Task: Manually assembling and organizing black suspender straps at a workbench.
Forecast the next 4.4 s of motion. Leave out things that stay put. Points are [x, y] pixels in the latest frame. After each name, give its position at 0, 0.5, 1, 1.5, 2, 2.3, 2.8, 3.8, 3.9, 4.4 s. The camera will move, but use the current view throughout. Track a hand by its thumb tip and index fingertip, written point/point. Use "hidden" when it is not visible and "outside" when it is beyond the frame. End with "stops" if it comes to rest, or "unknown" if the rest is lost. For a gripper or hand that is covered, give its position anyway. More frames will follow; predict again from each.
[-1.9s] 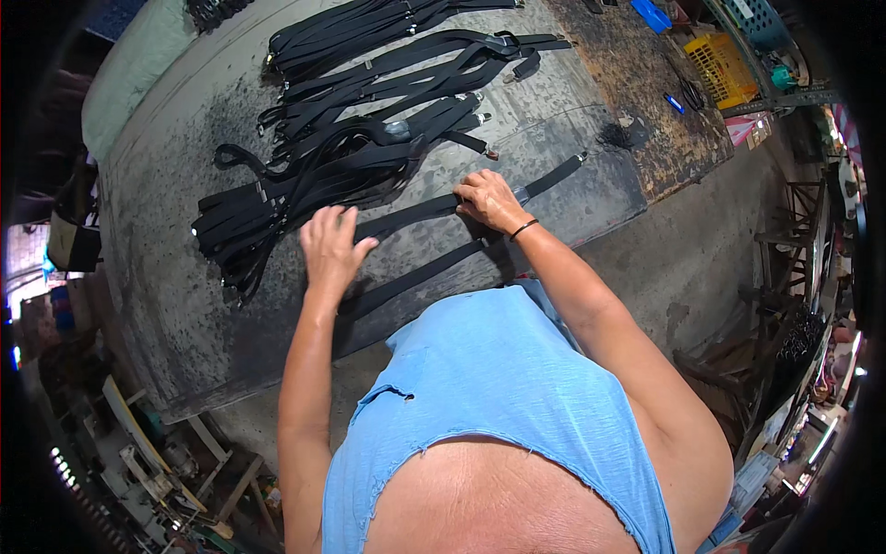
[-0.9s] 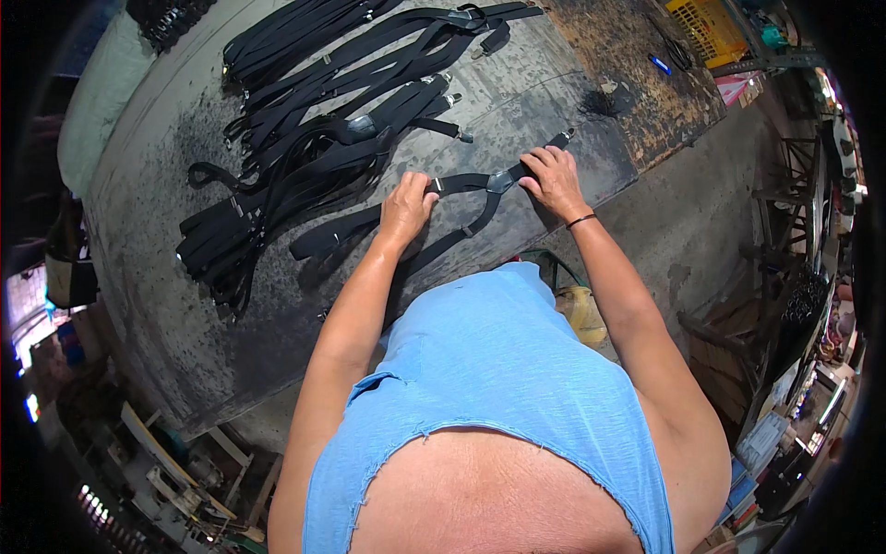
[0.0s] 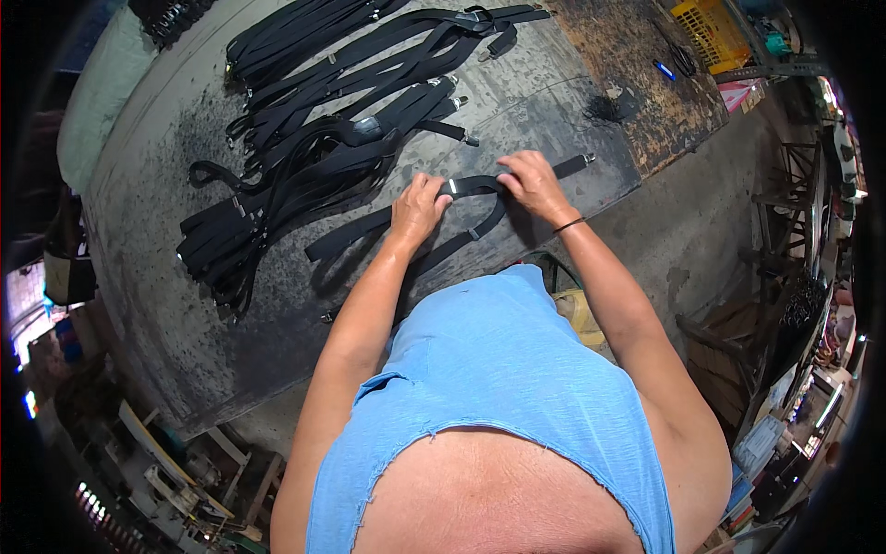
black Y-shaped suspenders with metal clips: [464, 186] [452, 192] [456, 193] [459, 189] [463, 182] [462, 186] [451, 192] [438, 211] [430, 217] [442, 235]
left hand: [448, 199]/[441, 183] [447, 201]/[443, 184] [449, 201]/[445, 185] [456, 194]/[451, 182] [460, 185]/[453, 180] [462, 184]/[452, 185] [443, 207]/[431, 191] [383, 246]/[390, 255] [377, 238]/[397, 248] [352, 235]/[392, 264]
right hand: [502, 180]/[503, 163] [460, 198]/[454, 179] [464, 199]/[459, 181] [465, 198]/[460, 179] [464, 190]/[470, 184] [463, 188]/[469, 185] [466, 164]/[479, 155] [433, 160]/[447, 127] [438, 157]/[453, 125] [446, 157]/[459, 124]

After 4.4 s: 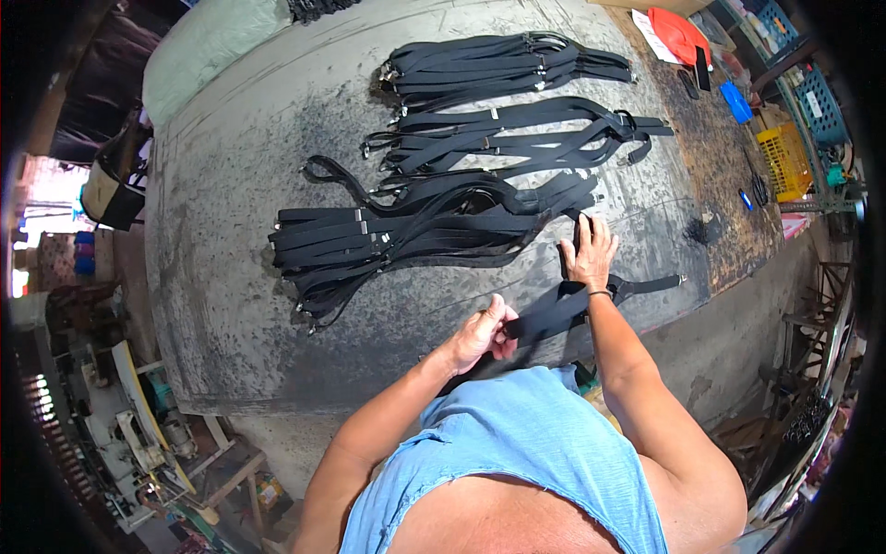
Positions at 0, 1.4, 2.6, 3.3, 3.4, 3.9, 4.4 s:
black Y-shaped suspenders with metal clips: [556, 313] [520, 309] [554, 282] [623, 337] [636, 343] hidden hidden
left hand: [494, 294]/[516, 330] [452, 348]/[429, 354] [430, 324]/[416, 314] [645, 315]/[644, 293] [676, 297]/[662, 296] unknown
right hand: [564, 241]/[584, 215] [567, 236]/[595, 217] [640, 275]/[647, 255] [655, 307]/[654, 303] [692, 281]/[699, 272] [793, 294]/[805, 263] unknown

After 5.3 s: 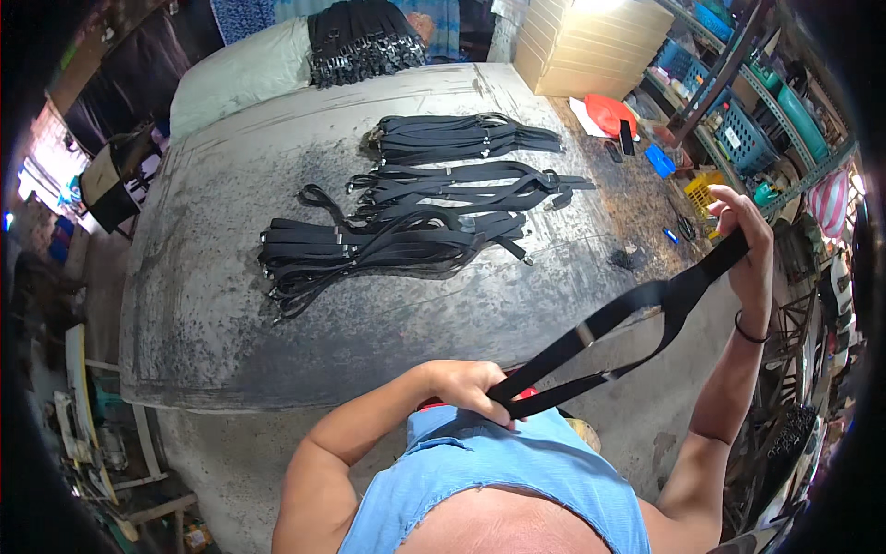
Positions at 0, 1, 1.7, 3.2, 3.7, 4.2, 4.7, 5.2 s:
black Y-shaped suspenders with metal clips: [609, 319] [496, 131] [470, 119] [477, 130] [477, 130] hidden hidden hidden
black Y-shaped suspenders with metal clips: [468, 191] [468, 191] [468, 191] [468, 191] [478, 197] [504, 141] [502, 192] [482, 212]
left hand: [500, 424]/[519, 420] [378, 168]/[360, 170] [373, 135]/[362, 128] [450, 172]/[436, 142] [474, 303]/[467, 291] [474, 235]/[469, 218] [509, 210]/[515, 156] [478, 227]/[489, 170]
right hand: [724, 224]/[713, 190] [602, 150]/[593, 139] [543, 137]/[541, 129] [552, 153]/[552, 151] [539, 205]/[537, 190] [554, 129]/[560, 137] [544, 185]/[537, 194] [534, 207]/[528, 212]

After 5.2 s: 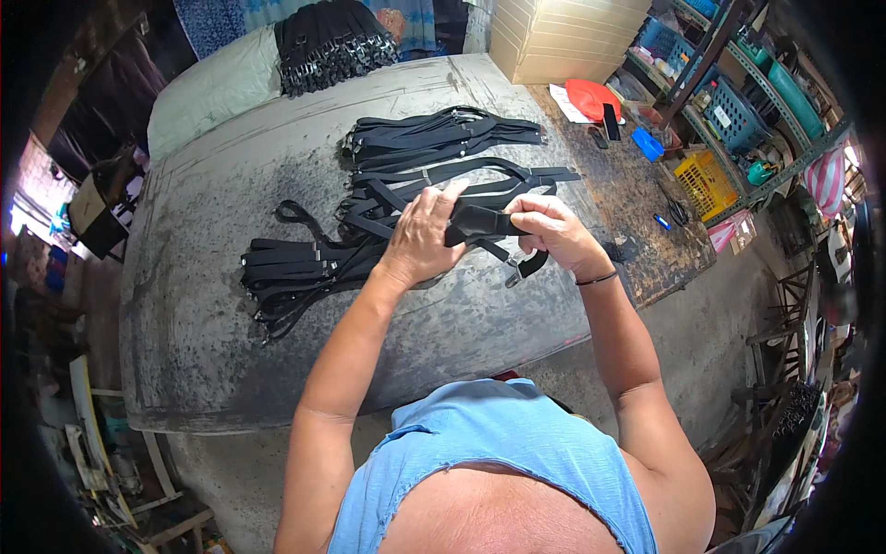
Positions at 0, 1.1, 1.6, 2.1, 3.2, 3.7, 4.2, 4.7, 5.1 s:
black Y-shaped suspenders with metal clips: [457, 224] [471, 322] [468, 301] [474, 299] [486, 336] [461, 367] [460, 334] [442, 319] [432, 316]
left hand: [456, 238]/[463, 179] [377, 363]/[360, 347] [374, 336]/[352, 319] [371, 335]/[357, 320] [373, 328]/[376, 314] [371, 331]/[373, 320] [374, 336]/[360, 332] [348, 360]/[315, 365] [343, 367]/[322, 366]
right hand: [512, 217]/[506, 222] [566, 299]/[575, 293] [567, 295]/[574, 285] [498, 344]/[517, 313] [555, 314]/[572, 292] [568, 296]/[576, 272] [549, 318]/[555, 305] [548, 295]/[565, 298] [556, 294]/[570, 279]

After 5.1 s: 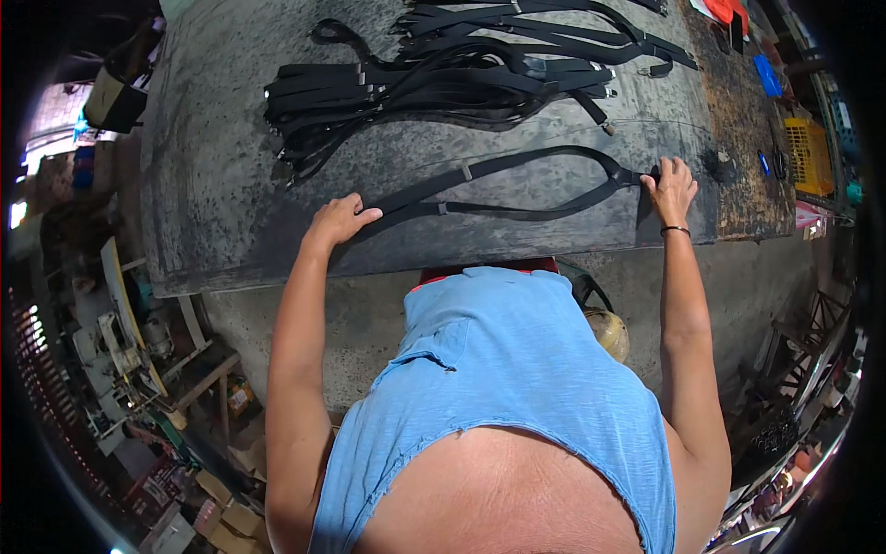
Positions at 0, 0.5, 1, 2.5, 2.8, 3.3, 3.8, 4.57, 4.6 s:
black Y-shaped suspenders with metal clips: [496, 165] [490, 214] [486, 218] [486, 204] [494, 207] [516, 211] [525, 211] [539, 209] [538, 209]
left hand: [380, 214]/[356, 210] [427, 218]/[428, 200] [398, 248]/[388, 233] [453, 215]/[445, 211] [452, 237]/[446, 210] [444, 237]/[439, 218] [423, 242]/[415, 223] [458, 236]/[447, 207] [473, 233]/[462, 200]
right hand: [641, 178]/[660, 168] [504, 220]/[507, 200] [505, 216]/[520, 202] [466, 235]/[454, 207] [465, 231]/[459, 208] [463, 233]/[461, 217] [544, 217]/[541, 201] [562, 212]/[560, 195] [562, 212]/[561, 194]

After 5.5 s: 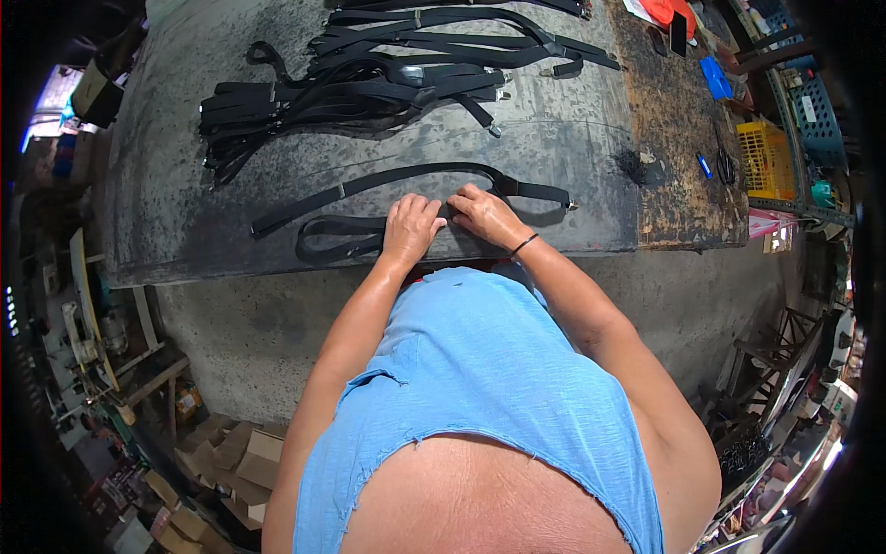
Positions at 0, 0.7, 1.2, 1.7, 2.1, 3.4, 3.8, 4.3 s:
black Y-shaped suspenders with metal clips: [443, 211] [449, 212] [448, 213] [448, 217] [431, 222] [420, 248] [407, 250] [422, 233]
left hand: [442, 222]/[437, 203] [444, 226]/[440, 205] [444, 226]/[440, 204] [445, 227]/[441, 203] [396, 244]/[388, 234] [381, 258]/[371, 281] [312, 243]/[330, 276] [329, 243]/[327, 236]
right hand: [457, 220]/[451, 201] [463, 210]/[466, 203] [454, 211]/[467, 206] [450, 213]/[462, 205] [455, 212]/[464, 208] [443, 167]/[461, 145] [464, 168]/[478, 152] [477, 163]/[490, 152]

